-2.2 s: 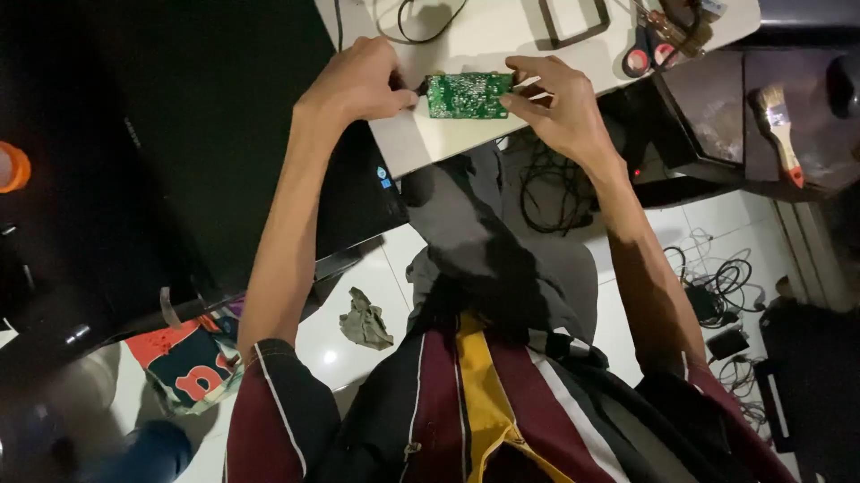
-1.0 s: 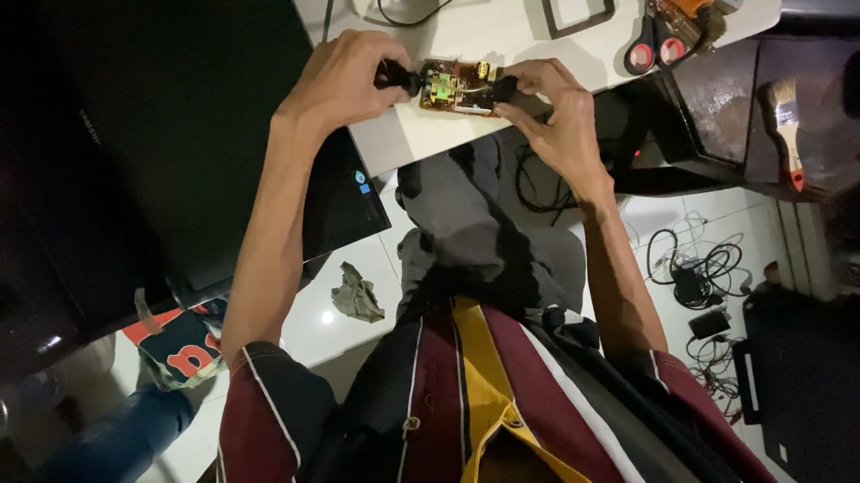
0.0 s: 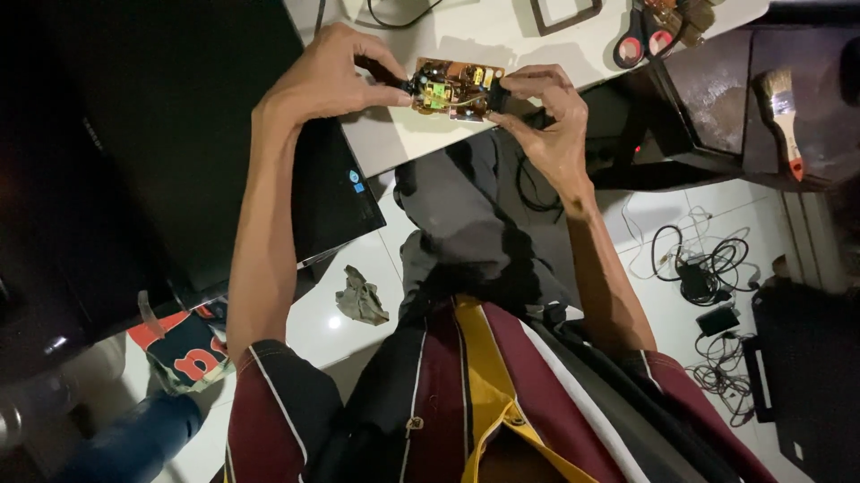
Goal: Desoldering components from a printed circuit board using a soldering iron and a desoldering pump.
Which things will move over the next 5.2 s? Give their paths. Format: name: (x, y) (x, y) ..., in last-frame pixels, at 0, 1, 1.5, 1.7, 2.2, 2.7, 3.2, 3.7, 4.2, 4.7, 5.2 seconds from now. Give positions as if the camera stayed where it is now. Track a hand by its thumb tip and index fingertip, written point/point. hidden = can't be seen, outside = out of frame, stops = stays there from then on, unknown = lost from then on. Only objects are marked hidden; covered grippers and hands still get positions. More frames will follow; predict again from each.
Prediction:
left hand: (403, 103)/(401, 77) (390, 91)/(395, 61) (390, 91)/(394, 61) (391, 93)/(395, 62) (389, 90)/(395, 63) (393, 89)/(395, 60) (389, 99)/(395, 55) (386, 87)/(393, 51) (385, 77)/(392, 48) stops
right hand: (490, 120)/(503, 86) (486, 120)/(502, 91) (482, 124)/(499, 92) (484, 123)/(500, 94) (481, 123)/(499, 93) (482, 123)/(500, 94) (481, 121)/(499, 89) (488, 113)/(498, 85) (491, 108)/(500, 73) (488, 112)/(499, 74) (490, 106)/(498, 66)

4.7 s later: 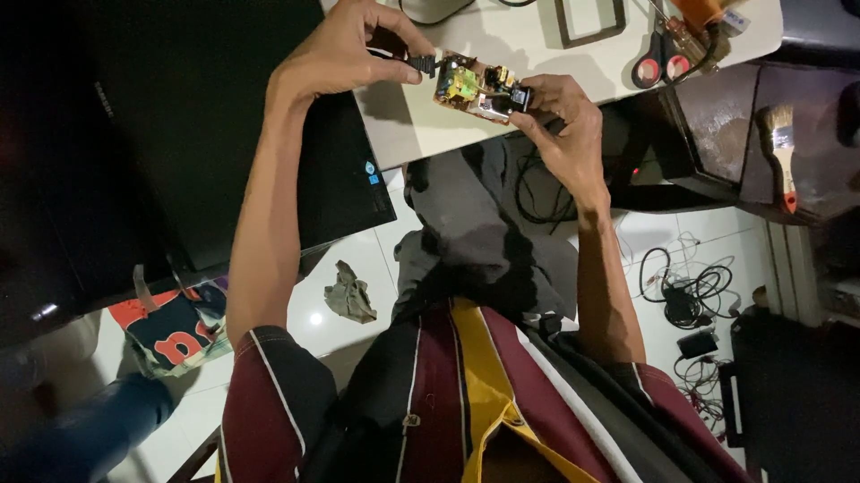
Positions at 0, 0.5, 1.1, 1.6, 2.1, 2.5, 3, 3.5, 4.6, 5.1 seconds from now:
orange soldering iron: (699, 11) (699, 11) (699, 11) (699, 11) (699, 11) outside (815, 122) outside outside outside
tangled black cable: (430, 13) (430, 14) (428, 16) outside outside outside outside outside outside outside
left hand: (414, 82)/(425, 50) (415, 77)/(425, 47) (420, 64)/(426, 49) (415, 66)/(425, 52) (410, 71)/(429, 53) (411, 70)/(428, 53) (418, 68)/(426, 52) (425, 67)/(434, 52) (416, 71)/(430, 52) (417, 79)/(430, 58)
right hand: (512, 120)/(527, 84) (515, 115)/(528, 77) (548, 70)/(539, 97) (508, 115)/(519, 80) (631, 18)/outside (728, 18)/outside (805, 150)/(803, 121) (839, 336)/(859, 309) (815, 132)/outside outside

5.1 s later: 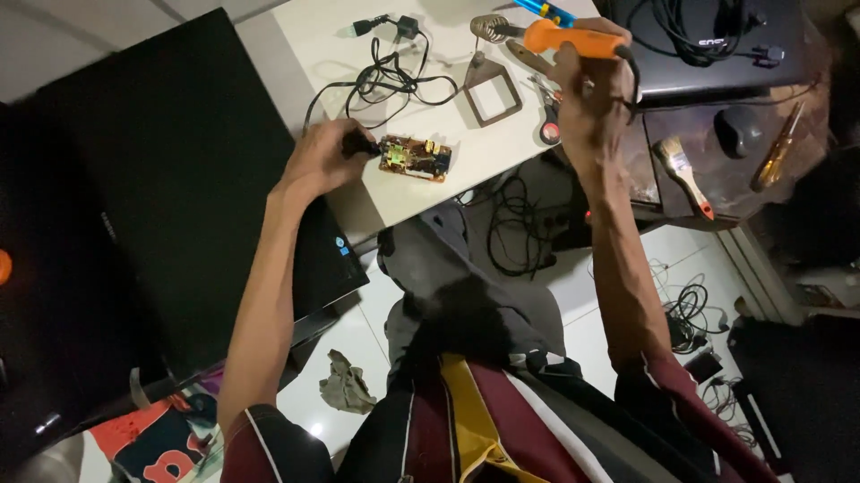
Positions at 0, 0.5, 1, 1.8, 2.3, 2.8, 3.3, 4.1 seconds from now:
orange soldering iron: (567, 40) (532, 29) (531, 58) (527, 66) stops
blue desoldering pump: (544, 9) (544, 9) (544, 9) (544, 9) (562, 20) (648, 54) (562, 209) (552, 222)
left hand: (362, 161)/(369, 143) (359, 157)/(366, 140) (359, 149)/(369, 131) (360, 145)/(367, 130) (352, 149)/(361, 133) (348, 149)/(358, 134) (341, 145)/(352, 127) (344, 149)/(358, 125)
right hand: (566, 50)/(575, 42) (523, 44)/(536, 15) (512, 70)/(532, 33) (499, 206)/(488, 193) (566, 40)/(573, 5) (649, 108)/(644, 90) (573, 217)/(551, 221) (593, 198)/(557, 244)

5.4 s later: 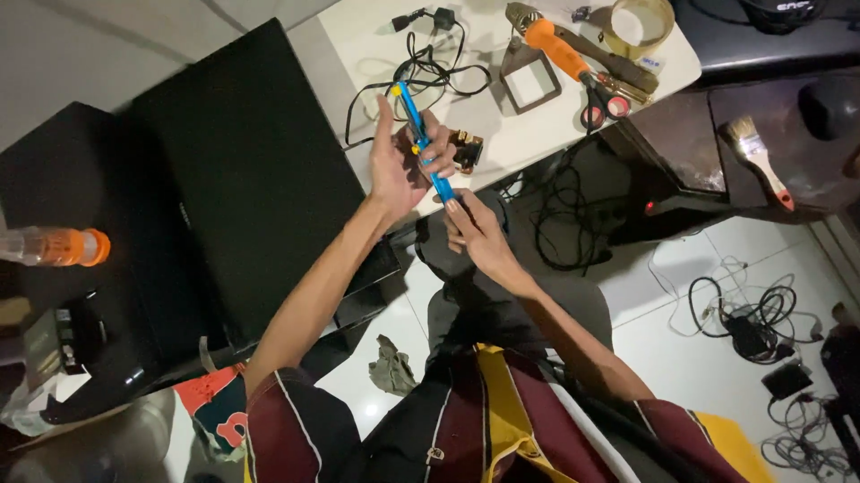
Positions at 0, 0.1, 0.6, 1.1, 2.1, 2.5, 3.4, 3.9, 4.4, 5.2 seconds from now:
small printed circuit board: (456, 149) (456, 149) (456, 149) (456, 149) (456, 149) (456, 149) (436, 146) (440, 143) (437, 142) (444, 146)
blue desoldering pump: (426, 145) (418, 150) (416, 157) (424, 163) (446, 159) (440, 166) (634, 18) hidden hidden outside
left hand: (373, 97)/(425, 138) (359, 96)/(411, 157) (367, 105)/(409, 164) (406, 136)/(425, 165) (432, 141)/(461, 156) (415, 124)/(459, 158) (401, 160)/(411, 119) (419, 163)/(415, 118) (417, 164)/(413, 118) (438, 174)/(426, 131)
right hand: (450, 203)/(435, 202) (447, 206)/(433, 204) (447, 214)/(435, 207) (446, 222)/(437, 214) (453, 222)/(449, 210) (459, 221)/(448, 220) (660, 50)/(675, 44) unknown

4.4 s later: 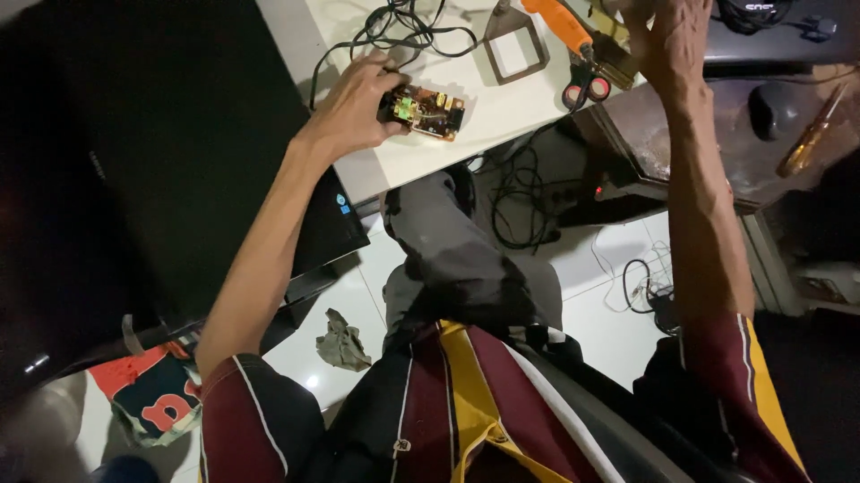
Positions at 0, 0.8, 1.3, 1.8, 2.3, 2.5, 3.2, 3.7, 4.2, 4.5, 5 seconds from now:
small printed circuit board: (426, 111) (438, 117) (441, 119) (436, 120) (438, 118) (440, 117) (441, 114) (444, 112) (449, 115) (446, 119) (451, 124)
blue desoldering pump: hidden outside (582, 37) stops
tangled black cable: (398, 30) (398, 30) (398, 30) outside (320, 32) (320, 32) (312, 56) (312, 59) stops
left hand: (401, 133)/(401, 81) (425, 146)/(414, 97) (434, 80)/(452, 65) (376, 69)/(378, 47) (402, 137)/(396, 105) (394, 137)/(398, 98) (393, 131)/(399, 104) (395, 125)/(400, 103) (400, 127)/(402, 116) stops
right hand: (632, 4)/outside (625, 0)/outside (481, 147)/(480, 142) (458, 144)/(460, 105) (461, 142)/(462, 92) (461, 141)/(461, 93) (462, 148)/(462, 91) (463, 131)/(468, 97) (474, 137)/(476, 119) (448, 148)/(472, 126) (451, 155)/(454, 102)

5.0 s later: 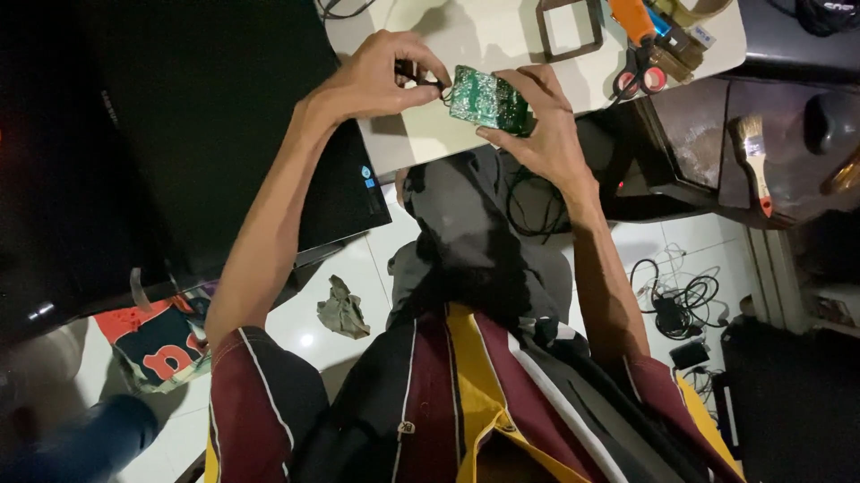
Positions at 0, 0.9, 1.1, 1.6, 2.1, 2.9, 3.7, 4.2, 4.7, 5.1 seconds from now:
small printed circuit board: (489, 101) (505, 94) (503, 94) (502, 94) (498, 97) (500, 103) (499, 110) (487, 97) (490, 91) (494, 91)
tangled black cable: (343, 9) (344, 11) (345, 11) (346, 8) (347, 8) (347, 9) (353, 12) outside outside (351, 4)
left hand: (430, 95)/(438, 83) (448, 90)/(465, 78) (444, 87)/(464, 77) (451, 104)/(465, 78) (448, 105)/(461, 82) (454, 109)/(464, 84) (470, 123)/(483, 96) (443, 99)/(449, 78) (440, 101)/(448, 84) (446, 101)/(451, 90)
right hand: (483, 134)/(496, 76) (494, 137)/(506, 74) (491, 138)/(509, 73) (490, 134)/(509, 70) (487, 138)/(506, 74) (482, 133)/(515, 74) (480, 118)/(509, 77) (476, 122)/(502, 58) (481, 118)/(500, 56) (479, 120)/(501, 49)

